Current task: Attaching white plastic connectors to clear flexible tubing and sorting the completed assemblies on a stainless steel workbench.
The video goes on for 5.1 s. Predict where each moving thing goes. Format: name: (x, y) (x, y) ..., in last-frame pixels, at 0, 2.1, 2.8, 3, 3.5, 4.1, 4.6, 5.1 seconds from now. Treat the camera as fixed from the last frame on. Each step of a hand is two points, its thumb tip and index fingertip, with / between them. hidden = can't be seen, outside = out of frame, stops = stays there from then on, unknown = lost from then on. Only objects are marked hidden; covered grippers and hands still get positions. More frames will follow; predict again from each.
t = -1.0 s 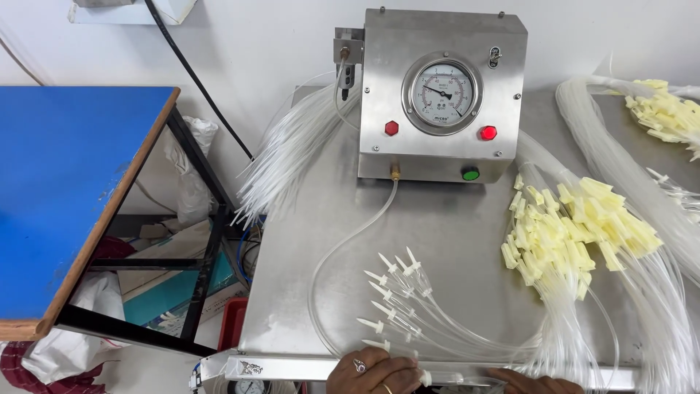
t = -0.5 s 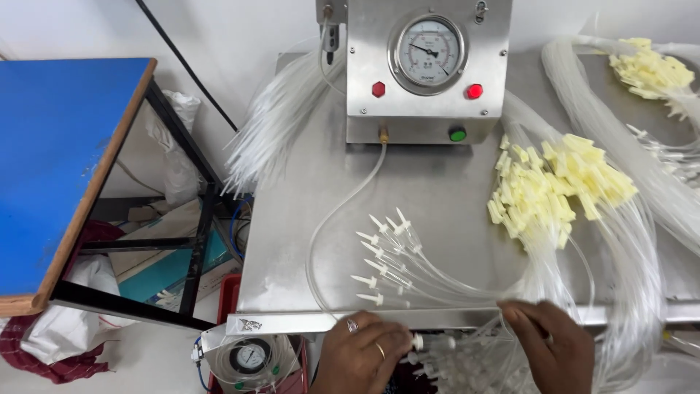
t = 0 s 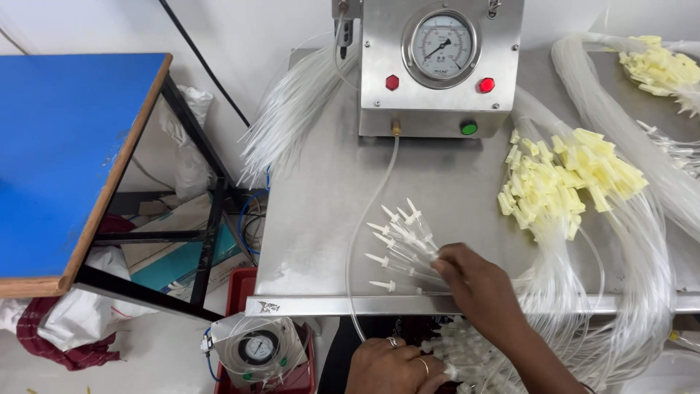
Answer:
clear air hose of the tester: (355, 232) (328, 201) (351, 232) (332, 217) (329, 217) (334, 202) (331, 214) (332, 205)
clear tube with white spike connector: (402, 252) (440, 308) (444, 374) hidden hidden hidden hidden hidden
clear tube with white spike connector: (401, 288) (401, 288) (401, 286) (431, 298) (431, 314) (433, 311) (434, 325) (438, 318)
left hand: (443, 379)/(430, 371) (414, 310)/(412, 303) (432, 380)/(416, 357) (396, 324)/(390, 312) (394, 319)/(385, 307) (405, 313)/(406, 304) (416, 324)/(414, 322) (411, 321)/(413, 313)
right hand: (437, 268)/(442, 258) (508, 314)/(501, 302) (406, 291)/(409, 284) (436, 302)/(436, 294) (435, 324)/(434, 305) (495, 321)/(503, 320) (504, 307)/(496, 293) (510, 317)/(505, 297)

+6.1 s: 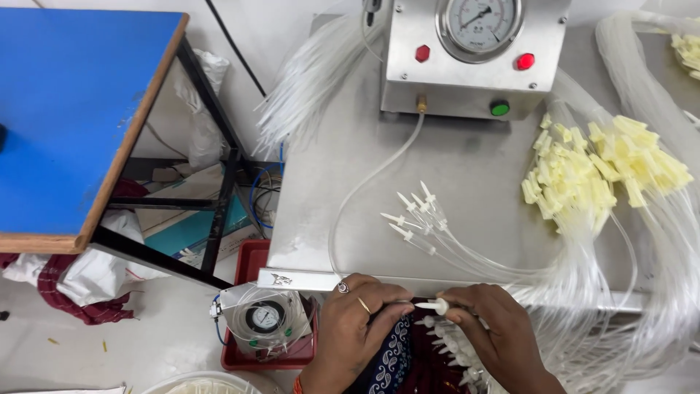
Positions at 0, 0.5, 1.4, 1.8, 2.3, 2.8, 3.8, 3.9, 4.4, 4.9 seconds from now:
clear air hose of the tester: (350, 195) (347, 190) (344, 184) (346, 201) (341, 208) (351, 205) (347, 190) (347, 191) (356, 195) (363, 222)
clear tube with white spike connector: (446, 306) (442, 302) (445, 295) (438, 347) hidden hidden hidden hidden hidden hidden
clear tube with white spike connector: (418, 242) (418, 242) (418, 242) (418, 242) (427, 308) (439, 336) (451, 304) (450, 304) (477, 329) (467, 375)
clear tube with white spike connector: (435, 208) (435, 208) (435, 208) (435, 208) (435, 208) (435, 208) (435, 208) (435, 208) (435, 208) (453, 225)
left hand: (409, 307)/(403, 296) (410, 313)/(409, 307) (424, 300)/(416, 295) (410, 347)/(405, 341) (408, 341)/(399, 319) (413, 339)/(415, 330) (431, 305)/(422, 300) (430, 304)/(419, 301) (447, 336)/(439, 327) (447, 380)/(425, 369)
right hand: (447, 312)/(445, 293) (478, 327)/(482, 313) (506, 324)/(498, 296) (473, 284)/(468, 271) (436, 310)/(430, 292) (447, 337)/(443, 319) (508, 324)/(496, 307) (504, 325)/(496, 308) (532, 313)/(528, 307) (480, 261)/(482, 253)

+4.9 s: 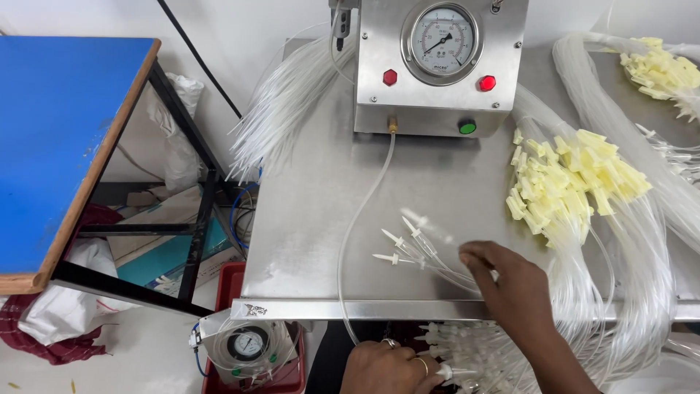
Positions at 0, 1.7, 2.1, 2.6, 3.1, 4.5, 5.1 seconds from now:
clear air hose of the tester: (348, 233) (329, 201) (334, 201) (346, 224) (353, 232) (322, 215) (310, 226)
clear tube with white spike connector: (433, 229) (446, 309) (450, 318) (455, 366) hidden hidden hidden
clear tube with white spike connector: (424, 242) (424, 242) (424, 242) (415, 227) (445, 259) (433, 327) (435, 334)
left hand: (441, 384)/(418, 375) (428, 308)/(419, 304) (429, 325)/(425, 319) (438, 370)/(429, 360) (444, 377)/(430, 369) (406, 336)/(409, 327) (416, 332)/(406, 331)
right hand: (462, 263)/(464, 255) (512, 317)/(503, 300) (523, 303)/(523, 293) (474, 259)/(479, 256) (449, 273)/(449, 250) (488, 341)/(494, 332) unknown

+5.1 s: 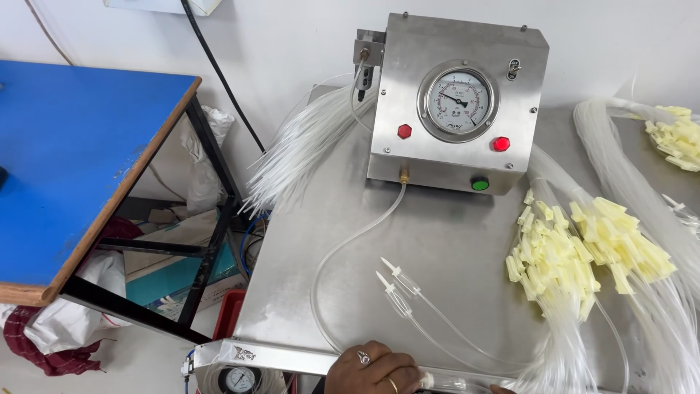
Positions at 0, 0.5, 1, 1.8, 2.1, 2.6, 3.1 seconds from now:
clear air hose of the tester: (329, 254) (336, 259) (348, 258) (337, 254) (340, 249) (338, 249) (356, 258)
clear tube with white spike connector: (398, 300) (398, 300) (419, 310) (430, 367) (442, 369) (440, 373) outside
clear tube with white spike connector: (406, 281) (406, 281) (406, 281) (406, 281) (406, 281) (406, 281) (418, 267)
left hand: (421, 378)/(411, 375) (412, 393)/(413, 388) (408, 385)/(408, 374) (398, 368)/(399, 360) (416, 371)/(412, 366) (418, 370)/(407, 368) outside

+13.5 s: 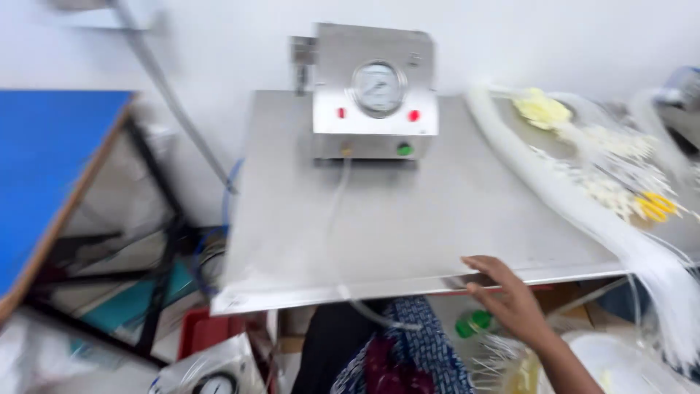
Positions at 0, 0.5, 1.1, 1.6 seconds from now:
long looped bundle of clear tubing with yellow clamps: (512, 148) (613, 141) (573, 133) (573, 134)
yellow-handled scissors: (650, 204) (650, 204) (650, 204) outside
right hand: (468, 286)/(465, 258) (671, 276)/outside (600, 311)/(572, 266) outside

